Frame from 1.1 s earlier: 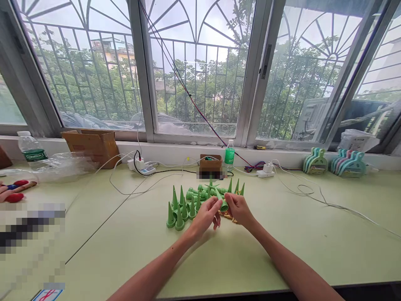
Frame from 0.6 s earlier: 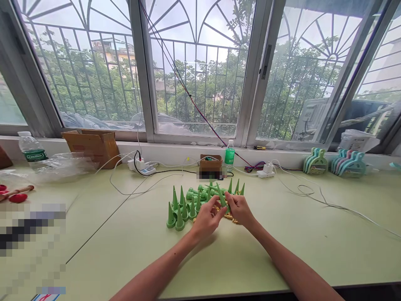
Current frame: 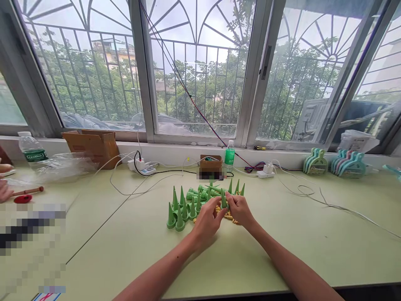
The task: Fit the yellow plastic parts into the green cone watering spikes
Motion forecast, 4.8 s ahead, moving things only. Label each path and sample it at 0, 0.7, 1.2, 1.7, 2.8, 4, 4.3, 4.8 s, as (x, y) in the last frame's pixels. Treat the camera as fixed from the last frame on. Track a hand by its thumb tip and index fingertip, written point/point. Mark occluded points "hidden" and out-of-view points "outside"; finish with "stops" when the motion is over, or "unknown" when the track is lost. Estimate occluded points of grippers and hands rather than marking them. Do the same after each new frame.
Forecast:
left hand: (226, 208)/(226, 204) (221, 196)/(223, 212) (223, 199)/(223, 211) (230, 210)/(222, 204) (218, 195)/(223, 216) (227, 211)/(221, 215) (225, 210)/(223, 214) (223, 200)/(221, 202)

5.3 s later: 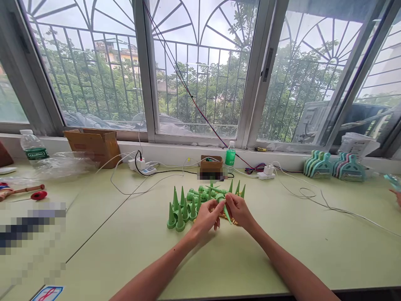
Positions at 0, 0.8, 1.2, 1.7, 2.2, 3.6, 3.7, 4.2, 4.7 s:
green cone watering spike: (224, 208) (224, 207) (223, 203) (223, 206) (222, 202) (223, 206) (223, 207) (223, 206) (225, 200)
left hand: (226, 200)/(221, 212) (229, 210)/(221, 211) (226, 207)/(222, 206) (222, 198)/(223, 210) (228, 209)/(222, 210) (223, 199)/(222, 213) (223, 199)/(221, 212) (229, 211)/(224, 209) (227, 206)/(222, 204)
right hand: (226, 195)/(230, 208) (225, 195)/(233, 219) (226, 193)/(231, 215) (226, 195)/(230, 212) (224, 195)/(232, 213) (226, 195)/(230, 210) (225, 195)/(230, 210) (224, 194)/(232, 215) (228, 192)/(232, 211)

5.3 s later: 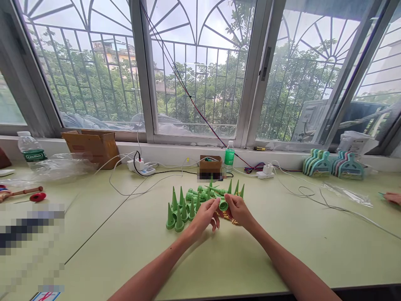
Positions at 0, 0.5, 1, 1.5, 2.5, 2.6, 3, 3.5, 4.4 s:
left hand: (222, 198)/(223, 209) (226, 209)/(223, 208) (223, 208)/(224, 206) (222, 198)/(224, 212) (225, 209)/(223, 205) (225, 208)/(223, 205) (224, 203)/(221, 201) (217, 195)/(223, 213) (223, 201)/(216, 208)

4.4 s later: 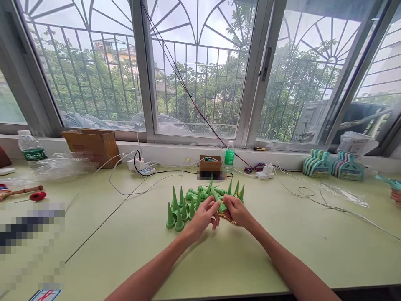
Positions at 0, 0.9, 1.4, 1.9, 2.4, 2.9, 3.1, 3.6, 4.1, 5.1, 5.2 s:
left hand: (223, 201)/(215, 208) (223, 209)/(220, 214) (226, 207)/(221, 212) (226, 206)/(222, 212) (224, 205)/(222, 212) (223, 203)/(218, 210) (222, 202)/(218, 209) (222, 201)/(217, 208) (224, 204)/(216, 211) (221, 200)/(220, 211) (221, 201)/(220, 212)
right hand: (223, 197)/(227, 209) (221, 199)/(229, 214) (221, 198)/(229, 213) (221, 199)/(228, 214) (221, 199)/(228, 214) (222, 199)/(228, 213) (222, 199)/(228, 212) (221, 198)/(228, 210) (221, 200)/(229, 213) (214, 210)/(224, 216) (213, 211)/(225, 216)

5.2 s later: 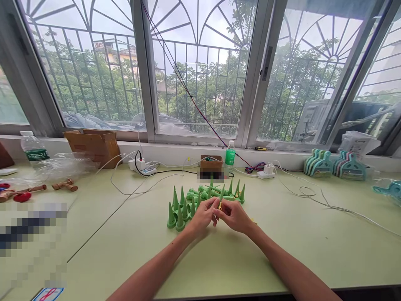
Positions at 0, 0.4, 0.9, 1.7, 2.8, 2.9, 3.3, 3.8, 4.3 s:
green cone watering spike: (221, 201) (220, 201) (219, 201) (219, 200) (215, 221) (215, 222) (214, 228) stops
left hand: (222, 200)/(221, 212) (220, 198)/(221, 209) (221, 199)/(223, 209) (219, 196)/(222, 206) (215, 219)/(218, 216) (214, 218)/(217, 216) (217, 207)/(217, 210) stops
right hand: (214, 210)/(226, 216) (215, 209)/(226, 215) (214, 210)/(225, 216) (214, 209)/(227, 215) (223, 202)/(225, 208) (222, 203)/(224, 208) (223, 208)/(223, 211) (226, 211)/(228, 215) (223, 207)/(223, 209)

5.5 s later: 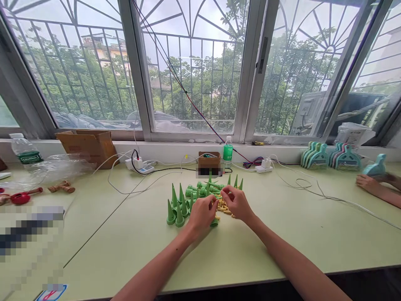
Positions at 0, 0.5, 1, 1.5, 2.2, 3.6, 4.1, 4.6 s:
green cone watering spike: (213, 222) (214, 214) (215, 212) (214, 204) stops
left hand: (217, 201)/(217, 208) (217, 208)/(216, 212) (218, 206)/(219, 209) (214, 194)/(216, 198) (215, 194)/(218, 196) (220, 205)/(222, 195) stops
right hand: (221, 192)/(222, 197) (223, 189)/(224, 194) (223, 190)/(224, 194) (223, 190)/(224, 195) (221, 194)/(221, 198) (220, 193)/(225, 201) (221, 191)/(221, 196) (220, 192)/(230, 204)

